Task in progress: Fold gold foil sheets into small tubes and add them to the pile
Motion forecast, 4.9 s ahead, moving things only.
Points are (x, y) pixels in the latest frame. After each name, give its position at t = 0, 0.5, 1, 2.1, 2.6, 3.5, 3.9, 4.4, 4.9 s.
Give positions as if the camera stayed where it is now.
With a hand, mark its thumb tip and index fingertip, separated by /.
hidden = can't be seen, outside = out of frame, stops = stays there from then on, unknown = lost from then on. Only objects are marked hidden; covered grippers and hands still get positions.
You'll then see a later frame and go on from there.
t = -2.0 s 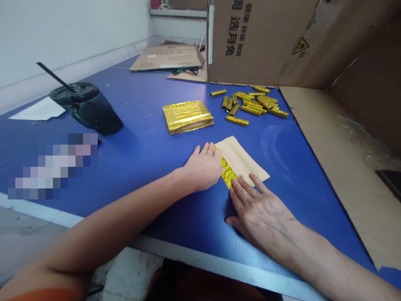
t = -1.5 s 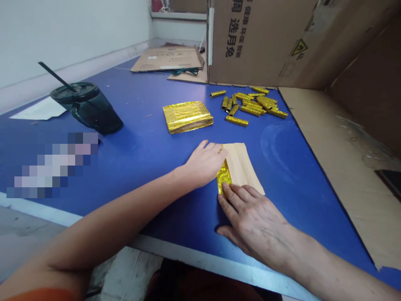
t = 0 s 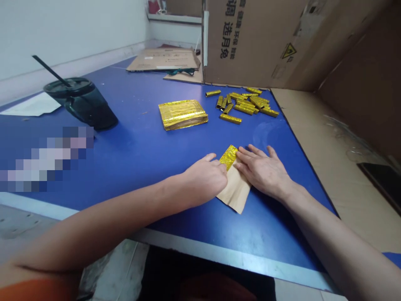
gold foil sheet with tan paper backing: (234, 177) (237, 177) (227, 173) (227, 167) (228, 168) (227, 168) (228, 168) (227, 169) (225, 167)
left hand: (218, 181)/(220, 182) (220, 181)/(226, 176) (206, 173)/(213, 169) (221, 178)/(212, 172) (214, 166)/(210, 171) (214, 174)/(214, 173) (217, 181)/(216, 170) (217, 180)/(216, 170) (229, 192)/(233, 169)
right hand: (237, 163)/(235, 155) (228, 173)/(220, 161) (234, 169)/(235, 158) (255, 178)/(245, 174) (249, 167)/(251, 176) (245, 167)/(250, 173) (245, 166)/(253, 170) (245, 168)/(242, 167) (245, 172)/(239, 171)

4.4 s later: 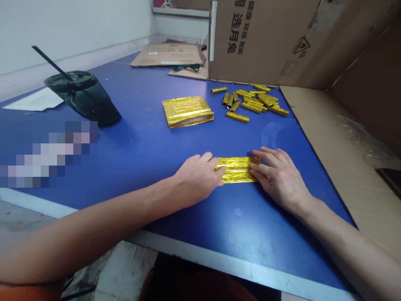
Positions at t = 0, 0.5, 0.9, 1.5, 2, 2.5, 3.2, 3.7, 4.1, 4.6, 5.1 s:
gold foil sheet with tan paper backing: (234, 170) (231, 168) (230, 168) (230, 165) (229, 165) (229, 164) (229, 163) (231, 163) (230, 163) (232, 161) (238, 164)
left hand: (223, 182)/(222, 171) (237, 194)/(241, 171) (244, 224)/(235, 171) (237, 214)/(229, 165) (234, 213)/(228, 165) (233, 211)/(229, 166) (228, 202)/(229, 164) (248, 198)/(240, 160) (236, 179)/(231, 150) (240, 161)/(236, 146) (241, 167)/(241, 146)
right hand: (253, 170)/(250, 169) (253, 174)/(247, 173) (253, 174)/(249, 174) (246, 183)/(239, 179) (248, 183)/(237, 174) (241, 184)/(236, 174) unknown

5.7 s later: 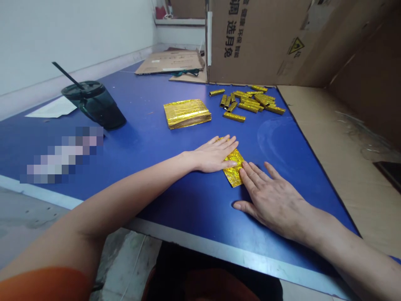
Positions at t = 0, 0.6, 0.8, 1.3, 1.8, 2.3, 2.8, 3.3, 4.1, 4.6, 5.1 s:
gold foil sheet with tan paper backing: (231, 161) (231, 161) (231, 161) (231, 161) (230, 161) (230, 163) (229, 162) (230, 162) (242, 179) (240, 177) (240, 176)

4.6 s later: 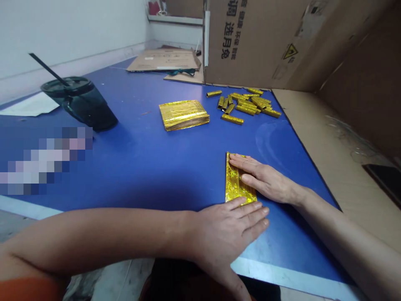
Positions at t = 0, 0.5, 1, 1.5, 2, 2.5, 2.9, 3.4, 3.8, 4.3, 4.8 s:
gold foil sheet with tan paper backing: (241, 182) (241, 181) (241, 181) (243, 186) (242, 185) (242, 185) (241, 178) (242, 176) (241, 176) (240, 175) (238, 175)
left hand: outside/(271, 222) outside/(272, 220) outside/(272, 220) (230, 190)/(241, 197) (230, 202)/(237, 205) (231, 211)/(243, 205) (231, 226)/(239, 202) (237, 194)/(236, 194) (233, 188)/(231, 187) (230, 188)/(232, 187) (230, 189)/(241, 185)
right hand: (240, 179)/(228, 162) (251, 156)/(258, 141) (248, 170)/(238, 165) (246, 183)/(232, 176) (249, 195)/(235, 174) (260, 220)/(248, 213) (262, 196)/(262, 206) (255, 187)/(259, 194) (255, 188)/(255, 190) (255, 187)/(253, 188) (253, 185)/(252, 188)

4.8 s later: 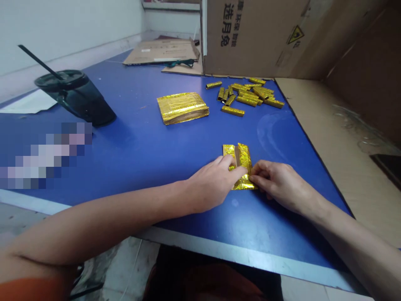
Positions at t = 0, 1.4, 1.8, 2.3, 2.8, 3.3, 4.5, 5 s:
left hand: (230, 181)/(241, 177) (234, 187)/(239, 181) (230, 180)/(243, 174) (235, 190)/(236, 189) (233, 187)/(242, 183) (232, 189)/(242, 183) (233, 188)/(240, 187) (229, 184)/(234, 185)
right hand: (253, 177)/(252, 181) (253, 196)/(242, 192) (252, 210)/(247, 201) (251, 211)/(247, 196) (253, 207)/(244, 195) (255, 178)/(253, 174) (252, 180)/(254, 185) (242, 184)/(243, 188)

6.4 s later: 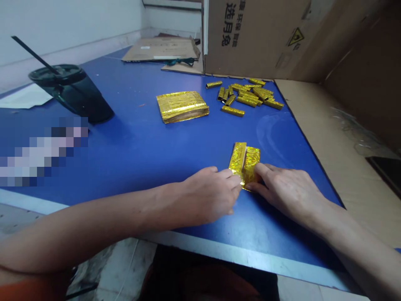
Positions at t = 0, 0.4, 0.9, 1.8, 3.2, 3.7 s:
gold foil sheet with tan paper backing: (244, 167) (255, 168) (255, 170) (253, 171) (243, 183) (241, 184)
left hand: (232, 212)/(233, 195) (230, 196)/(229, 183) (230, 198)/(235, 182) (235, 192)/(234, 169) (226, 166)/(222, 167) (230, 174)/(231, 172)
right hand: (249, 182)/(256, 181) (243, 198)/(237, 187) (241, 207)/(242, 199) (245, 183)/(235, 161) (246, 186)/(240, 179) (236, 189)/(233, 159)

